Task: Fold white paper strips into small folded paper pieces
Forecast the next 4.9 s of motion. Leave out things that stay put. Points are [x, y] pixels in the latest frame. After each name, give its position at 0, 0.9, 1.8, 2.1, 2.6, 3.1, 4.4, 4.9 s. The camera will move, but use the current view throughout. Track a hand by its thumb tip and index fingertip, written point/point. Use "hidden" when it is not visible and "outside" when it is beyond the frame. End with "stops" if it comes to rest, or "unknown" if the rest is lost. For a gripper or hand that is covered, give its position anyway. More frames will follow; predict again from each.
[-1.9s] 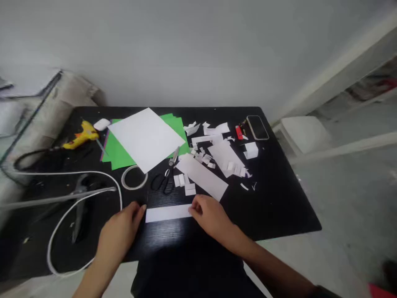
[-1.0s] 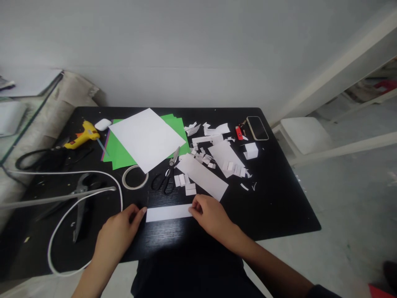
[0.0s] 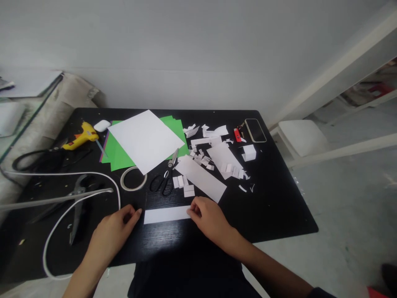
white paper strip with a lengthwise crease: [174, 214] [176, 213] [176, 212] [178, 205] [178, 176] [180, 178] [177, 221] [180, 210]
left hand: [139, 211]/[134, 223] [153, 208]/[156, 206] [154, 212]/[158, 208] [155, 205]/[155, 204] [152, 180]/[144, 170] [156, 186]/[151, 176] [159, 213]/[160, 220] [159, 209]/[158, 212]
right hand: [191, 210]/[192, 213] [200, 216]/[192, 210] [202, 201]/[199, 196] [203, 194]/[205, 183] [208, 163]/[210, 159] [207, 180]/[207, 165] [190, 215]/[189, 222] [209, 192]/[206, 193]

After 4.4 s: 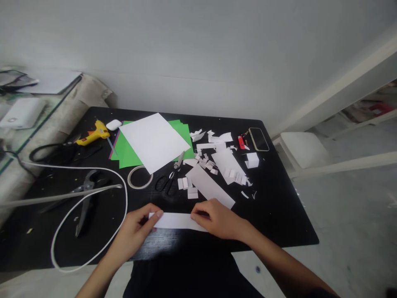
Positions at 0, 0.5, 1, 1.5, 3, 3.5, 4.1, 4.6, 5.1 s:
white paper strip with a lengthwise crease: [180, 221] [182, 212] [179, 212] [181, 208] [180, 208] [182, 208] stops
left hand: [163, 212]/[162, 219] [162, 209]/[161, 211] [172, 223]/[178, 209] [178, 227]/[184, 206] [168, 228]/[168, 204] [168, 227]/[169, 203] [167, 227]/[168, 204] [178, 214]/[179, 215] [179, 204]/[175, 212]
right hand: [193, 216]/[191, 223] [211, 195]/[208, 197] [182, 216]/[183, 189] [188, 219]/[182, 198] [187, 204]/[189, 208] [206, 202]/[208, 210] [189, 206]/[189, 210] [193, 208]/[190, 212] [192, 207]/[190, 211]

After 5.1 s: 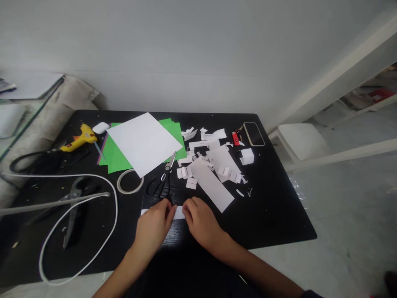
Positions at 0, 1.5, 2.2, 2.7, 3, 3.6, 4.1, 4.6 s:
left hand: [173, 206]/[169, 215] [141, 209]/[137, 217] [141, 209]/[137, 217] [140, 210]/[137, 218] [141, 209]/[137, 218] [178, 224]/[184, 210] [170, 225]/[171, 208] [157, 226]/[158, 209]
right hand: [186, 209]/[184, 213] [176, 212]/[173, 215] [145, 233]/[145, 213] [174, 234]/[171, 212] [184, 232]/[181, 209] [184, 230]/[179, 210] [191, 227]/[186, 209] [201, 224]/[196, 208]

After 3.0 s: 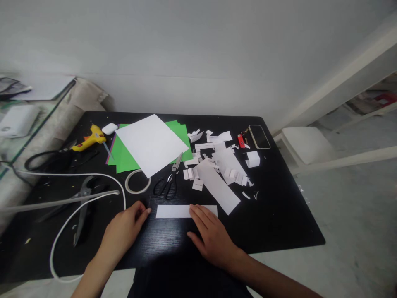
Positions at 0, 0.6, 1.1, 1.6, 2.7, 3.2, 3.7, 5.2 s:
left hand: [147, 209]/[143, 218] [184, 225]/[189, 211] [176, 226]/[177, 209] [163, 227]/[164, 210] stops
right hand: [190, 233]/[186, 210] [190, 232]/[185, 211] [197, 228]/[192, 210] [206, 226]/[201, 209] [209, 223]/[203, 210] stops

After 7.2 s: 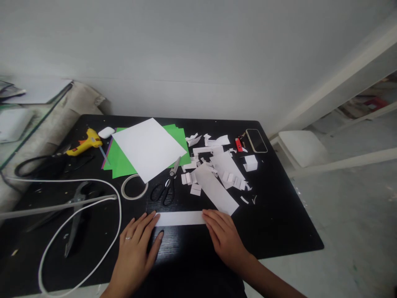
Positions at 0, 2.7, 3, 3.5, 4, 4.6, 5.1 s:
white paper strip with a lengthwise crease: [181, 218] [190, 214] [190, 214] [188, 216] [184, 216] [188, 212] [187, 187]

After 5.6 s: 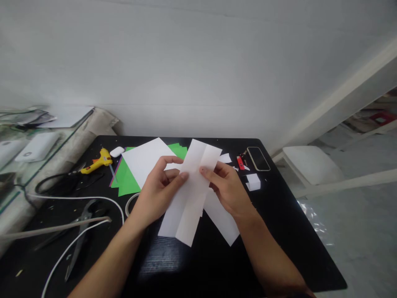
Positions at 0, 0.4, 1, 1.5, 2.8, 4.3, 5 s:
white paper strip with a lengthwise crease: [192, 192] [194, 181] [200, 170] [200, 176] [205, 170] [196, 246] [198, 261]
left hand: [188, 172]/[182, 164] [183, 172]/[183, 173] [198, 190]/[192, 163] [195, 184]/[197, 174] [172, 165]/[173, 169] [193, 202]/[192, 207] [190, 208]/[190, 216]
right hand: [199, 168]/[195, 165] [202, 171]/[199, 165] [198, 180]/[201, 167] [200, 173]/[208, 161] [238, 158]/[241, 151] [193, 204]/[195, 204] [195, 209]/[195, 209]

